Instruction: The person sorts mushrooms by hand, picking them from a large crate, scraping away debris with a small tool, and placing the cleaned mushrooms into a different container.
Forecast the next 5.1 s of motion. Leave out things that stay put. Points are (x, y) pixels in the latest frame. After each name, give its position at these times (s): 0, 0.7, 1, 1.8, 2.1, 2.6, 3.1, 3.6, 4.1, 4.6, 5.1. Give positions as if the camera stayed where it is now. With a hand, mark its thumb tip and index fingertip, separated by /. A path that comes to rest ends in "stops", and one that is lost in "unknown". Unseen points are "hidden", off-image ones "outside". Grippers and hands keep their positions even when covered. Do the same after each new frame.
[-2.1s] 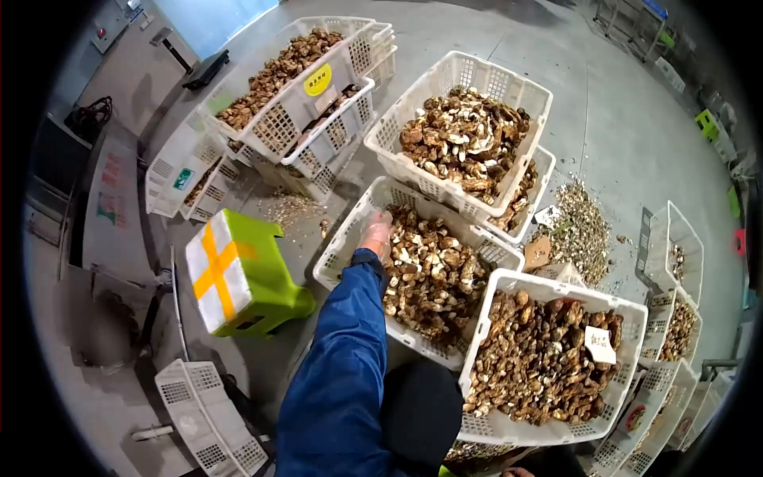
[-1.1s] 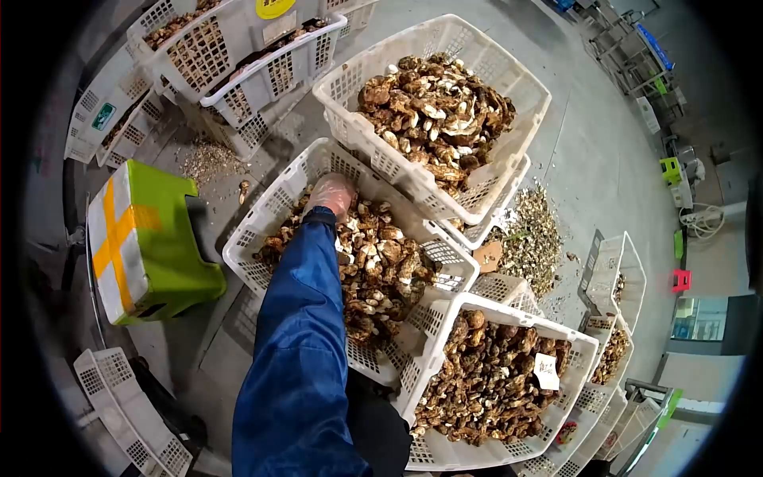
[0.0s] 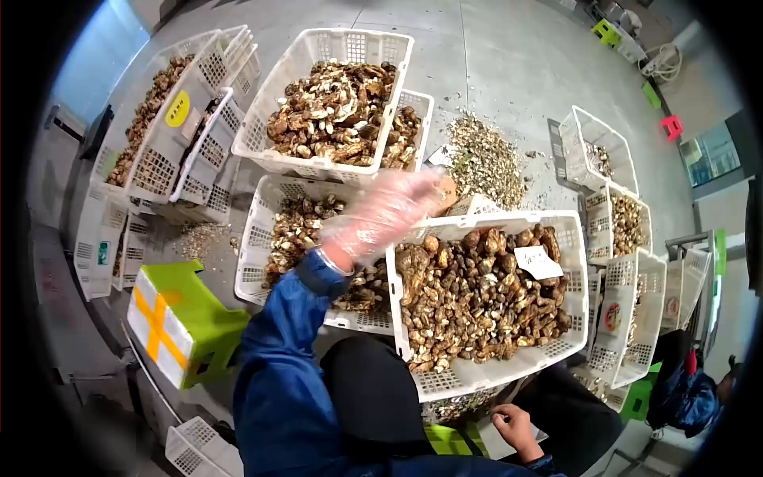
small metal scraping blade: (501, 417) (520, 429) (520, 434) (557, 443) (547, 452) (543, 457) stops
plump brown mushroom with white stem: hidden hidden (543, 309) (526, 455) (527, 457) (526, 458) (531, 463) (530, 460) stops
left hand: (435, 202)/(435, 196) (451, 253)/(445, 251) (536, 336)/(538, 319) (518, 466)/(522, 444) (520, 468)/(522, 449) (520, 465)/(529, 452) (515, 469)/(534, 465) (518, 466)/(533, 459) (515, 467)/(536, 463) (519, 466)/(532, 449) (516, 467)/(532, 454)
right hand: (496, 416)/(497, 412) (515, 430)/(514, 426) (517, 436)/(517, 428) (554, 450)/(550, 439) (544, 458)/(542, 449) (539, 463)/(538, 455) (539, 461)/(538, 454) (541, 463)/(538, 456) (539, 461)/(533, 455) (540, 460)/(536, 452) (540, 461)/(540, 451)

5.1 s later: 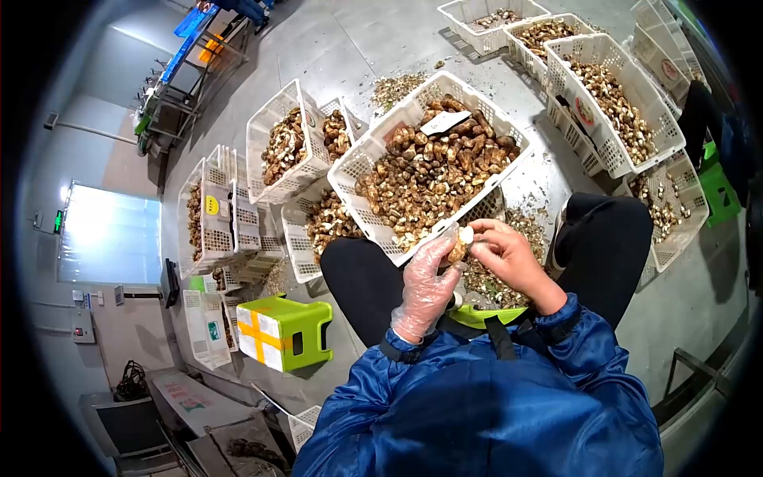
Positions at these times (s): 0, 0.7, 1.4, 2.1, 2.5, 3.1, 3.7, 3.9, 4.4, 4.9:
small metal scraping blade: (479, 243) (492, 229) (487, 232) (473, 245) (476, 241) (477, 237) (483, 232) (471, 245) (488, 229) (487, 230)
plump brown mushroom with white stem: (460, 244) (459, 243) (461, 244) (457, 246) (458, 246) (457, 245) (456, 245) (458, 245) (453, 249) (411, 221)
left hand: (459, 265)/(454, 239) (457, 257)/(449, 231) (455, 256)/(451, 238) (456, 258)/(451, 240) (450, 254)/(452, 241) (446, 252)/(451, 238) (450, 252)/(452, 237) (447, 252)/(452, 238) (435, 244)/(454, 236) (400, 224)/(404, 210)
right hand: (478, 247)/(474, 238) (488, 233)/(483, 229) (481, 241)/(477, 234) (476, 247)/(476, 243) (477, 244)/(475, 241) (478, 242)/(476, 239) (480, 234)/(475, 233) (476, 245)/(474, 242) (485, 234)/(483, 231) (485, 235)/(488, 238)

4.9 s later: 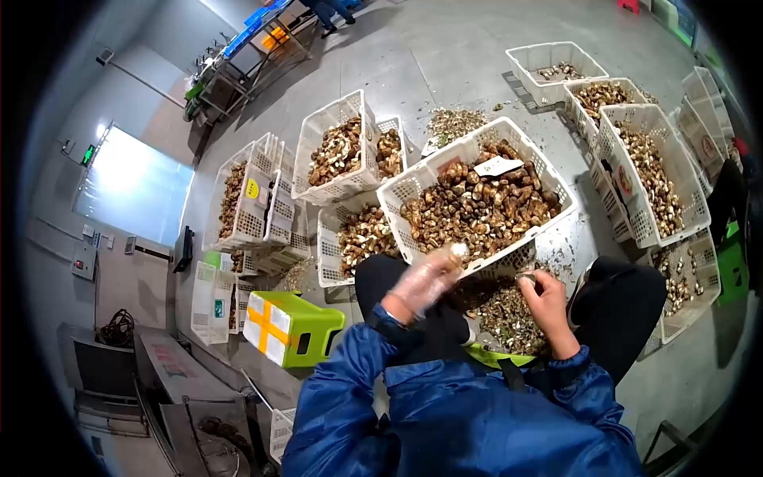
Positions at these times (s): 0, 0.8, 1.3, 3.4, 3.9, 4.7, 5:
small metal scraping blade: (525, 277) (524, 281) (511, 275) hidden hidden hidden (551, 208)
left hand: (447, 255)/(452, 243) (431, 196)/(427, 198) (431, 191)/(426, 193) (318, 153)/(323, 140) (322, 147)/(327, 140) (327, 149)/(327, 146) (364, 171)/(362, 161)
right hand: (522, 281)/(523, 284) (515, 280)/(521, 285) (507, 275)/(518, 285) (558, 228)/(557, 235) (543, 240)/(542, 247) (545, 218)/(546, 227) (551, 209)/(552, 212)

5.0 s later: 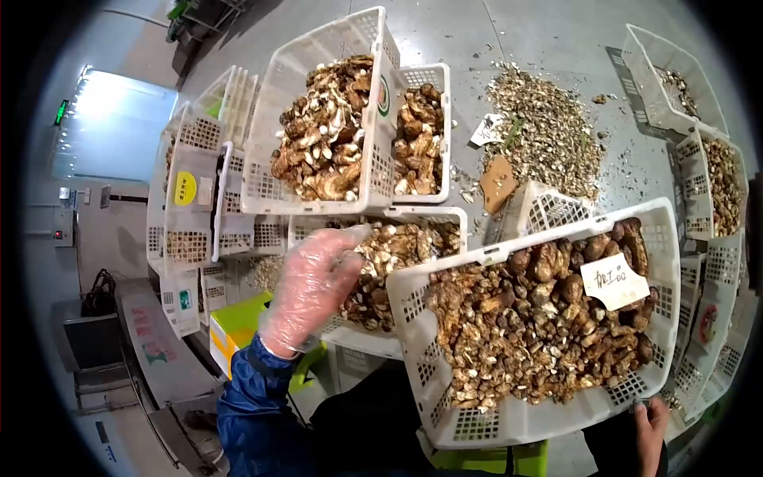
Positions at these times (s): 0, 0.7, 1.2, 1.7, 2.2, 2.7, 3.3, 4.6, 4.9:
small metal scraping blade: (639, 403) (651, 474) outside outside stops
slender brown mushroom: hidden (540, 381) hidden outside outside outside outside outside outside
left hand: (363, 267)/(361, 232) (535, 397)/(553, 366) unknown
right hand: (638, 408)/(636, 408) outside/(650, 475) outside outside stops

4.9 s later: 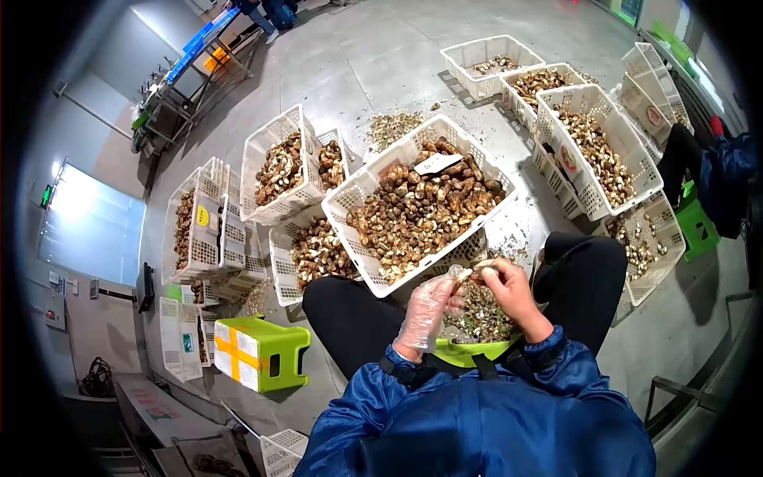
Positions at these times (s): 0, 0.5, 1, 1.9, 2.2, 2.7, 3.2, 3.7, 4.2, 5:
small metal scraping blade: (484, 270) (480, 275) (472, 280) (471, 278) (486, 266) (472, 271) (464, 273) (476, 273) (485, 267) (477, 275)
small brown mushroom: hidden hidden hidden hidden hidden hidden hidden (408, 209) (464, 261) (463, 276)
left hand: (449, 280)/(459, 278) (443, 279)/(456, 279) (441, 279)/(449, 285) (459, 292)/(453, 280) (451, 292)/(444, 279) (334, 246)/(339, 243) (406, 232)/(408, 227) (411, 221)/(412, 208) (455, 266)/(459, 254) (460, 279)/(458, 267)
right hand: (481, 276)/(478, 274) (479, 279)/(479, 281) (473, 285)/(477, 283) (476, 276)/(472, 273) (487, 266)/(484, 266) (469, 274)/(472, 275) (463, 276)/(469, 279) (473, 276)/(478, 276) (483, 270)/(482, 265) (474, 279)/(471, 277)

